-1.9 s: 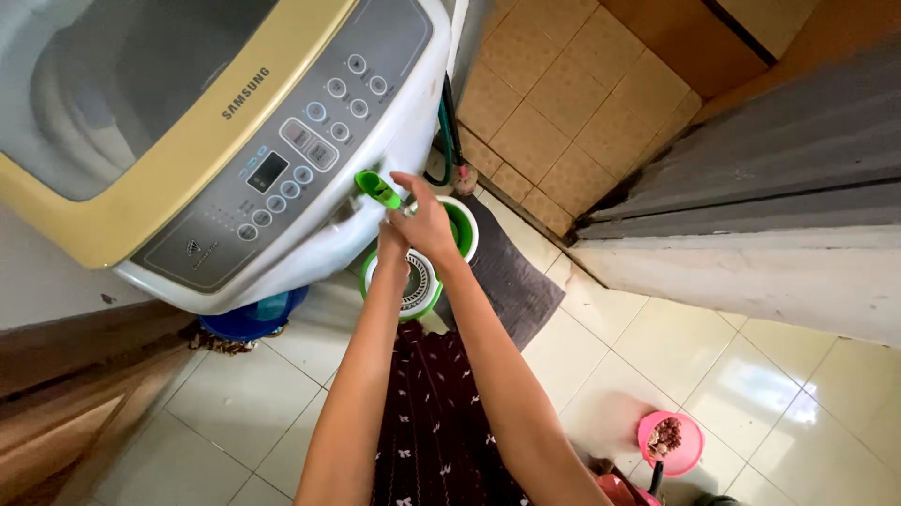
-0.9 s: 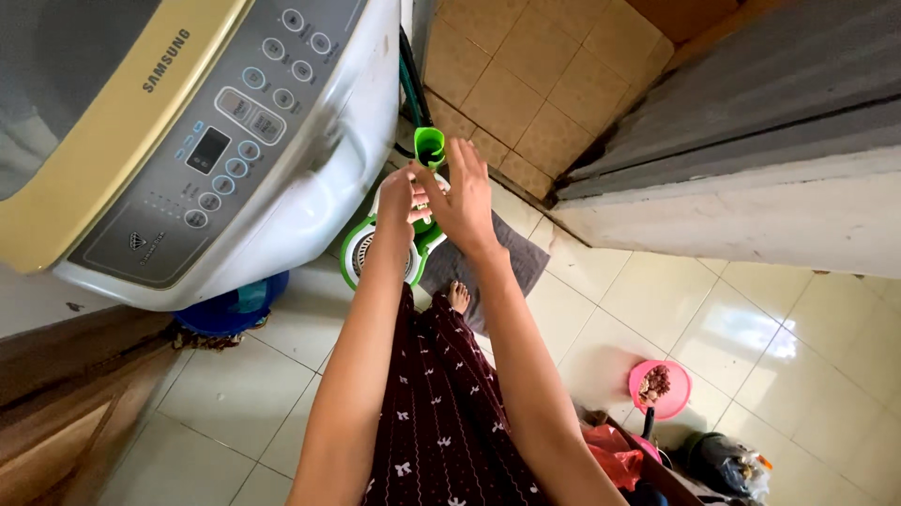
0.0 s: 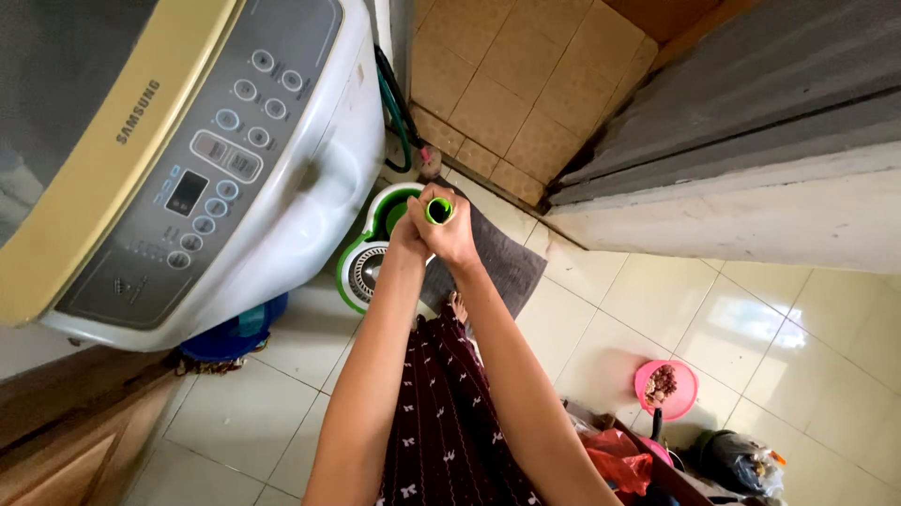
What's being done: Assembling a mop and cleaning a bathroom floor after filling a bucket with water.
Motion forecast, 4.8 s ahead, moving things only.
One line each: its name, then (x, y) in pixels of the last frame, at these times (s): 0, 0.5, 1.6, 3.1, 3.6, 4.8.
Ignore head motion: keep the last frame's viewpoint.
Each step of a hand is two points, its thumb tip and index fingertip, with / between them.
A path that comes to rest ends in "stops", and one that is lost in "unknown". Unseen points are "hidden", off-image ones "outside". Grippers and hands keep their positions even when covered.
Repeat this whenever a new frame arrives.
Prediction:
green spin mop: (436, 214) (434, 204) (428, 211) (439, 171) (453, 169) (445, 186)
left hand: (428, 189)/(441, 192) (430, 187)/(446, 188) (418, 203)/(427, 204) (445, 182)/(440, 174) (462, 177)/(455, 180) (463, 184)/(450, 160)
right hand: (410, 201)/(421, 214) (410, 188)/(421, 202) (408, 186)/(417, 198) (411, 149)/(426, 167) (418, 155)/(439, 164) (453, 139)/(445, 172)

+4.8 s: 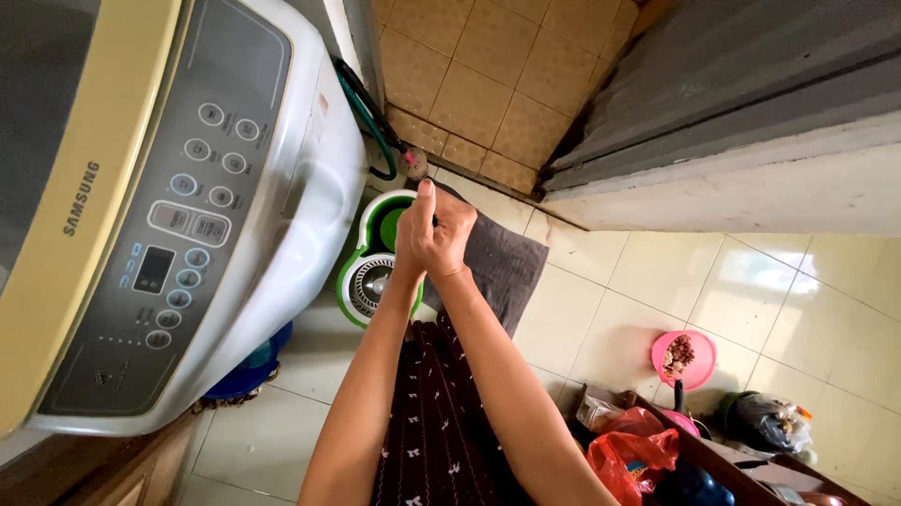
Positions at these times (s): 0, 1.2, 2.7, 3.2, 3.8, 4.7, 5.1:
green spin mop: (427, 222) (421, 219) (441, 243) (442, 250) (440, 236) (432, 208) (435, 205)
left hand: (447, 211)/(429, 188) (440, 218)/(433, 217) (509, 229)/(497, 241) (513, 243)/(500, 250) (501, 235)/(492, 239) (459, 215)/(460, 220) (459, 215)/(458, 225)
right hand: (426, 182)/(423, 214) (421, 185)/(419, 208) (514, 216)/(493, 255) (509, 229)/(497, 266) (504, 222)/(489, 259) (461, 192)/(458, 220) (459, 194)/(456, 222)

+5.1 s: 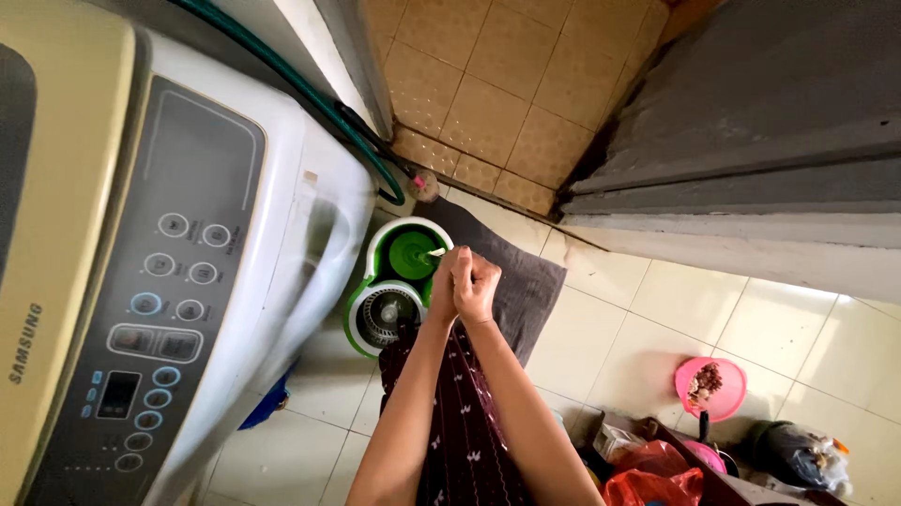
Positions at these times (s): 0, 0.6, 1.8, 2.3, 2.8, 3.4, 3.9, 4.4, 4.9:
green spin mop: (441, 253) (437, 276) (438, 320) (435, 300) (431, 289) (423, 275) (423, 268) (423, 266) (420, 277)
left hand: (467, 261)/(467, 270) (465, 287)/(456, 271) (477, 295)/(473, 300) (483, 283)/(480, 289) (478, 272)/(475, 280) (452, 263)/(451, 269) (454, 264)/(446, 262) (447, 260)/(442, 257) (448, 271)/(451, 263)
right hand: (466, 248)/(462, 275) (449, 276)/(442, 280) (468, 300)/(471, 329) (478, 282)/(475, 319) (472, 268)/(471, 304) (436, 254)/(434, 276) (432, 250)/(433, 272) (423, 250)/(420, 256) (400, 269)/(412, 282)

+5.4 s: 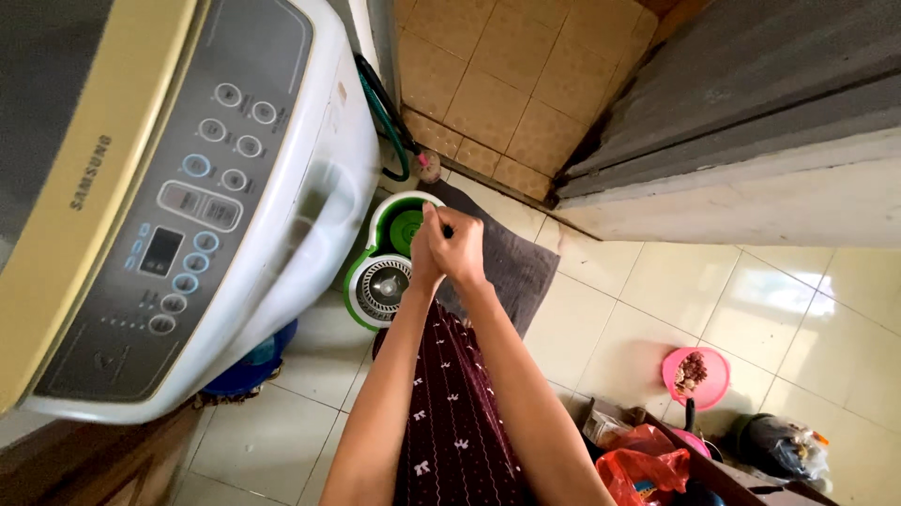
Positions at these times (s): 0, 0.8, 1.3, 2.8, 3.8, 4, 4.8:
green spin mop: (429, 232) (452, 243) (449, 258) (328, 482) (334, 441) (343, 421) (356, 412)
left hand: (457, 226)/(450, 223) (467, 231)/(454, 221) (468, 248)/(453, 227) (388, 378)/(344, 328) (381, 378)/(369, 351) (382, 375)/(375, 346) (389, 386)/(383, 370)
right hand: (427, 205)/(436, 227) (445, 218)/(454, 243) (429, 243)/(455, 276) outside outside (269, 476)/(314, 487) (325, 418)/(341, 431)

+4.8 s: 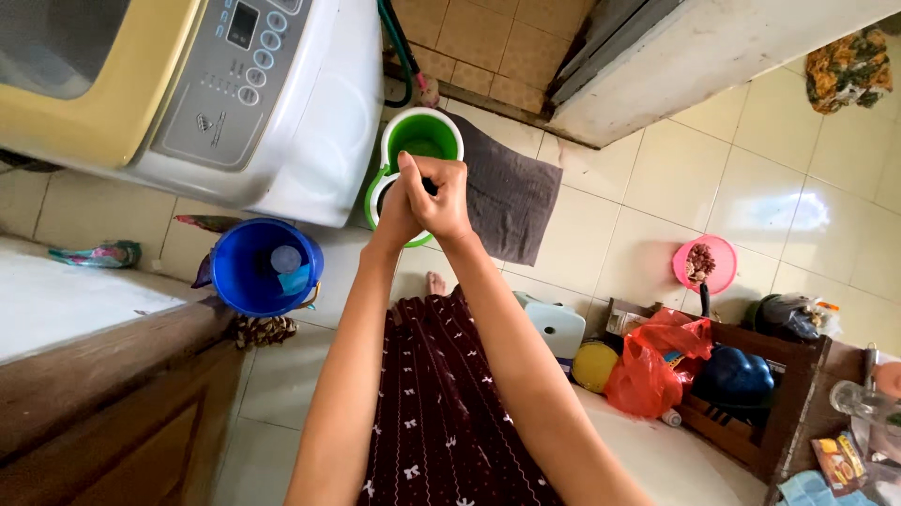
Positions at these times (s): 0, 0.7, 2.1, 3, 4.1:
green spin mop: (421, 193) (417, 185) (414, 121) (401, 164) (401, 187)
left hand: (442, 188)/(434, 178) (432, 199)/(429, 180) (447, 127)/(430, 108) (429, 161)/(419, 146) (423, 187)/(426, 181)
right hand: (404, 157)/(415, 182) (399, 153)/(404, 166) (391, 48)/(390, 74) (387, 112)/(399, 146) (382, 165)/(393, 179)

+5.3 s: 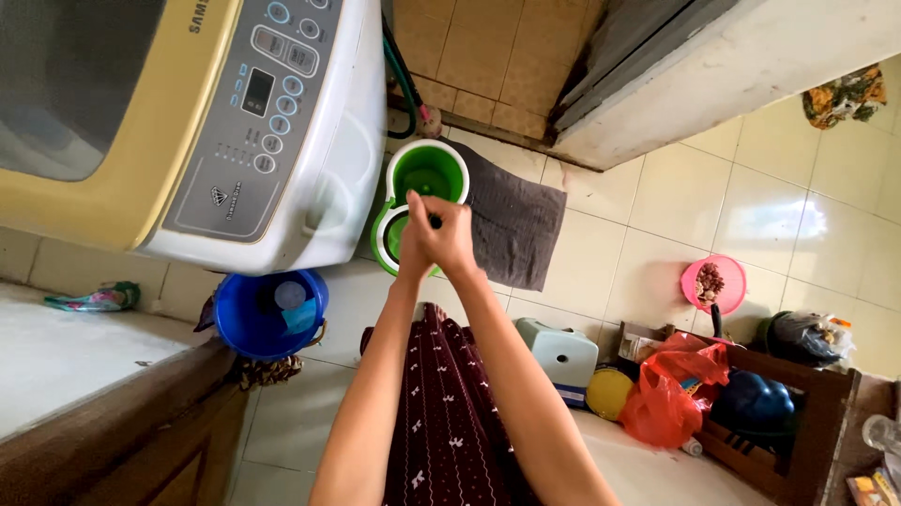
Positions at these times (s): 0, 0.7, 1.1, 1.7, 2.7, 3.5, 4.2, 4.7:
green spin mop: (424, 226) (448, 230) (445, 228) (436, 238) (427, 244) (443, 221) (461, 226) (457, 205)
left hand: (448, 220)/(439, 199) (487, 213)/(473, 199) (478, 217)/(468, 203) (459, 233)/(453, 226) (448, 259)/(443, 243) (465, 212)/(453, 196) (507, 199)/(490, 195) (489, 187)/(478, 185)
right hand: (410, 198)/(411, 208) (449, 164)/(456, 202) (442, 175)/(447, 212) (436, 208)/(442, 232) (420, 229)/(427, 240) (440, 184)/(438, 182) (482, 149)/(484, 200) (466, 137)/(469, 172)

